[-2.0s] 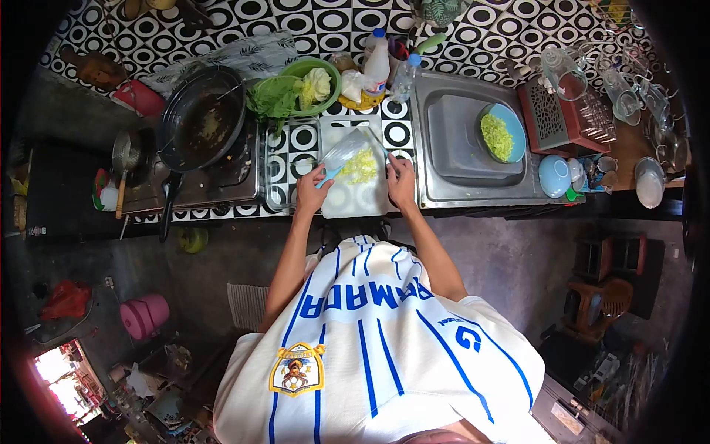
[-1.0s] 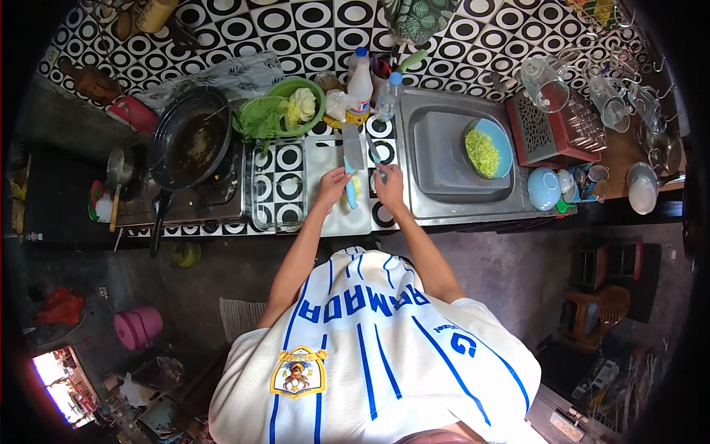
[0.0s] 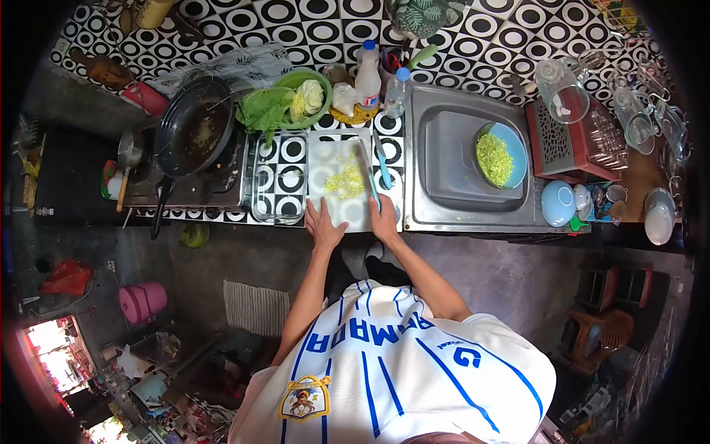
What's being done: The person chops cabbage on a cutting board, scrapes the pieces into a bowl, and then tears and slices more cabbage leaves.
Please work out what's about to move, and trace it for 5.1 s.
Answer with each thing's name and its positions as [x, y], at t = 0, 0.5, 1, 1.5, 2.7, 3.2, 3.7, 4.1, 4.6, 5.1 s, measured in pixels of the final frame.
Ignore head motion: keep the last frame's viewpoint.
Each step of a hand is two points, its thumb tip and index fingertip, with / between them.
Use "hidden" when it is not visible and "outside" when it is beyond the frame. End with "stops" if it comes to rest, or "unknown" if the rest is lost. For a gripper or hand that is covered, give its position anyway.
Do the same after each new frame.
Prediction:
white plastic cutting board: [339, 181] [354, 191] [385, 203] [445, 178] [463, 158] [465, 159] [460, 162] [459, 161] [398, 172] [361, 185]
cleaver with light blue handle: [368, 178] [385, 176] [427, 193] [448, 211] [501, 167] [490, 176] [512, 167] [507, 173] [442, 184] [375, 195]
pile of chopped cabbage: [345, 181] [361, 187] [398, 199] [458, 187] [497, 159] stops
left hand: [346, 224]/[321, 198] [332, 217]/[325, 199] [355, 237]/[358, 209] [415, 212]/[415, 184] [440, 189]/[438, 162] [442, 185]/[443, 160] [433, 188]/[434, 163] [432, 185]/[432, 160] [365, 211]/[362, 190] [330, 215]/[324, 204]
right hand: [373, 198]/[376, 197] [389, 194]/[386, 200] [423, 222]/[424, 217] [461, 245]/[464, 247] [506, 195]/[502, 199] [499, 202]/[496, 206] [515, 186]/[509, 191] [507, 199]/[507, 205] [440, 211]/[440, 214] [377, 221]/[385, 218]

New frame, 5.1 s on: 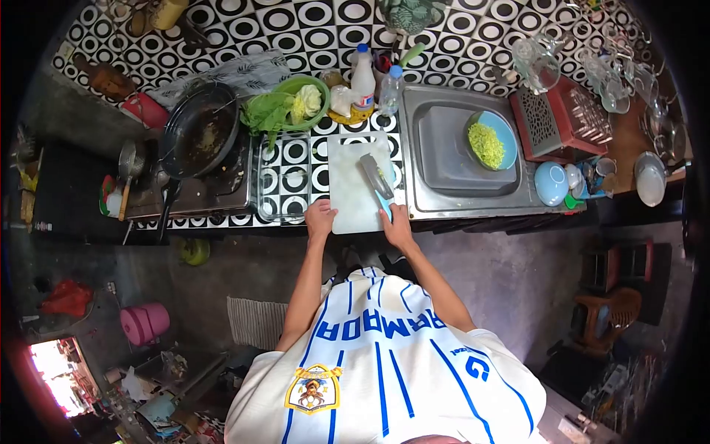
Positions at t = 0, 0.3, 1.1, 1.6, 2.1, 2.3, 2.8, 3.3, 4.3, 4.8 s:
white plastic cutting board: [362, 183] [362, 179] [349, 177] [349, 177] [349, 177] [349, 177] [349, 177] [349, 177] [345, 179] [343, 178]
cleaver with light blue handle: [378, 186] [397, 183] [476, 156] [490, 150] [483, 154] [475, 156] [423, 175] [393, 169] [380, 159] [380, 159]
left hand: [336, 212]/[329, 202] [346, 203]/[338, 193] [474, 154]/[467, 144] [486, 148]/[479, 141] [479, 151]/[472, 144] [472, 154]/[463, 146] [412, 182]/[407, 171] [359, 215]/[355, 187] [342, 212]/[349, 187] [351, 202]/[346, 181]
right hand: [382, 211]/[389, 208] [393, 209]/[402, 207] [493, 172]/[491, 157] [511, 138]/[499, 133] [509, 134]/[503, 136] [489, 155]/[489, 146] [424, 184]/[423, 179] [395, 171]/[398, 167] [380, 176]/[383, 174] [376, 189]/[377, 182]

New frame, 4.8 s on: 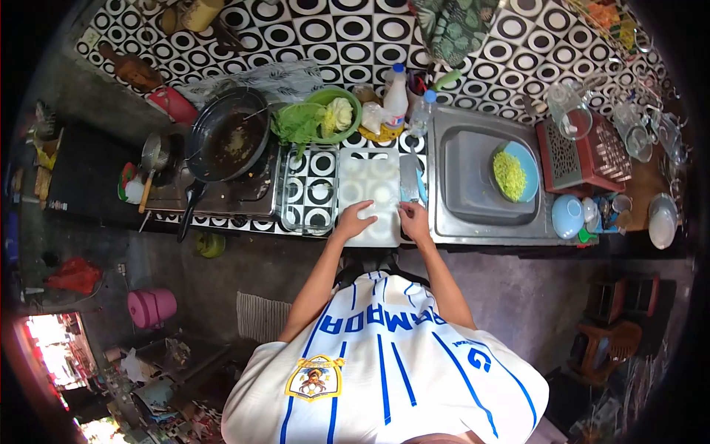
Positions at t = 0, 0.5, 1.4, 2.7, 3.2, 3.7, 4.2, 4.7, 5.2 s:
small pale cabbage heart: [330, 121] [330, 121] [346, 166] [349, 159] [338, 156] [331, 160] [318, 161] [319, 162] [315, 167]
left hand: [374, 221]/[371, 199] [311, 180]/[306, 167] [337, 176]/[343, 156] [351, 176]/[344, 156] [344, 173]/[335, 154] [337, 176]/[328, 156] [320, 176]/[313, 159] [318, 174]/[315, 159] [316, 178]/[308, 162]
right hand: [399, 210]/[401, 203] [329, 129]/[335, 114] [349, 166]/[348, 155] [354, 170]/[357, 164] [351, 166]/[354, 157] [343, 167]/[344, 168] [326, 175]/[329, 171] stops

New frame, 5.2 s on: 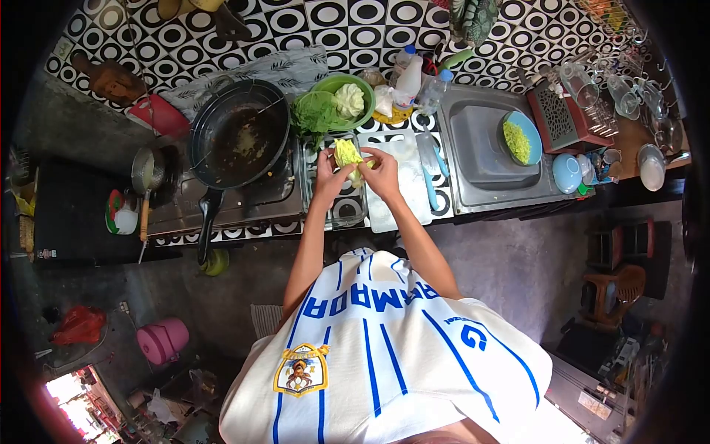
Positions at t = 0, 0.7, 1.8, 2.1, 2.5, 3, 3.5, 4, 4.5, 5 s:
small pale cabbage heart: [346, 154] [338, 160] [336, 150] [340, 150] [339, 147] [344, 108] stops
yellow-green cabbage leaf: hidden [364, 152] [370, 155] [372, 154] [416, 134] [396, 140] [389, 167] stops
left hand: [354, 164]/[339, 150] [348, 169]/[338, 150] [350, 166]/[345, 156] [352, 165]/[350, 158] [351, 164]/[345, 153] [368, 131]/[352, 112] [387, 170]/[378, 154] [403, 177]/[407, 164] stops
right hand: [360, 164]/[361, 151] [365, 161]/[365, 151] [361, 163]/[363, 163] [365, 162]/[367, 160] [409, 144]/[410, 140] [392, 153]/[396, 142] [404, 167]/[407, 151] [428, 182]/[433, 174] [439, 183]/[436, 170] [423, 194]/[423, 172]

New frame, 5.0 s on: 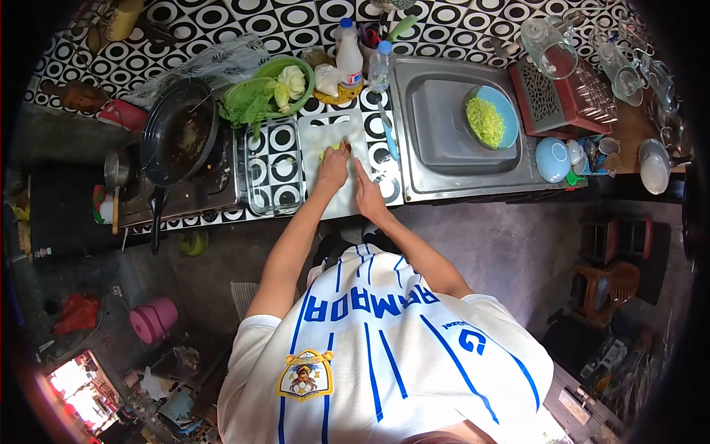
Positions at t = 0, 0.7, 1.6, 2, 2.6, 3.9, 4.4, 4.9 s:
cleaver with light blue handle: [353, 158] [354, 148] [352, 151] [360, 146] [373, 142] [365, 153] stops
yellow-green cabbage leaf: [331, 152] [334, 148] [333, 146] [335, 147] [334, 147] [281, 175] [271, 187] [273, 182]
left hand: [341, 164]/[347, 149] [338, 159]/[350, 148] [340, 158]/[349, 148] [341, 160]/[347, 145] [336, 149]/[330, 135] [262, 201]/[262, 188] [265, 198]/[266, 186] [265, 195]/[264, 182]
right hand: [360, 181]/[359, 158] [361, 169]/[357, 152] [359, 171]/[357, 152] [366, 166]/[363, 148] [377, 168]/[377, 148] [291, 178]/[285, 168] [282, 189]/[279, 184] [285, 184]/[280, 182]

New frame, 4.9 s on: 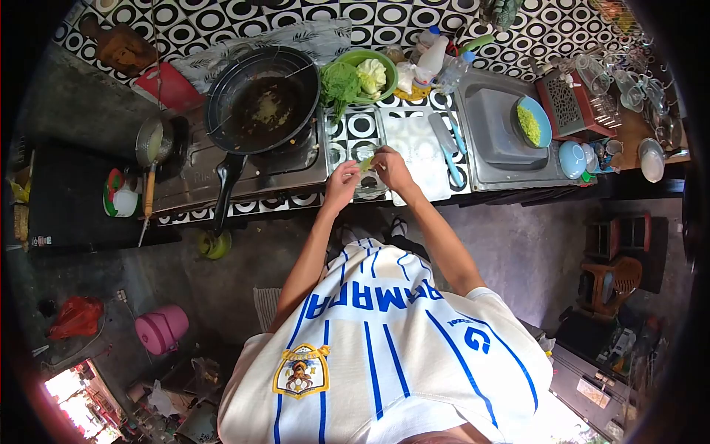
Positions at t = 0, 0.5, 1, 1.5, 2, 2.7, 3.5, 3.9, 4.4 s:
yellow-green cabbage leaf: [366, 163] [380, 139] [378, 150] [369, 160] [382, 156] [371, 149] [365, 144] [372, 155] [373, 153]
left hand: [359, 175]/[355, 163] [372, 144]/[361, 136] [369, 140]/[363, 138] [367, 143]/[360, 145] [368, 149]/[365, 147] [368, 156]/[361, 153] [365, 144]/[364, 143] [369, 148]/[367, 137] [359, 143]/[357, 139]
right hand: [378, 166]/[373, 163] [392, 148]/[390, 145] [384, 159]/[392, 150] [372, 162]/[372, 164] [377, 154]/[379, 153] [376, 141]/[380, 127] [372, 163]/[376, 148] [381, 169]/[384, 154] [385, 165]/[388, 153]

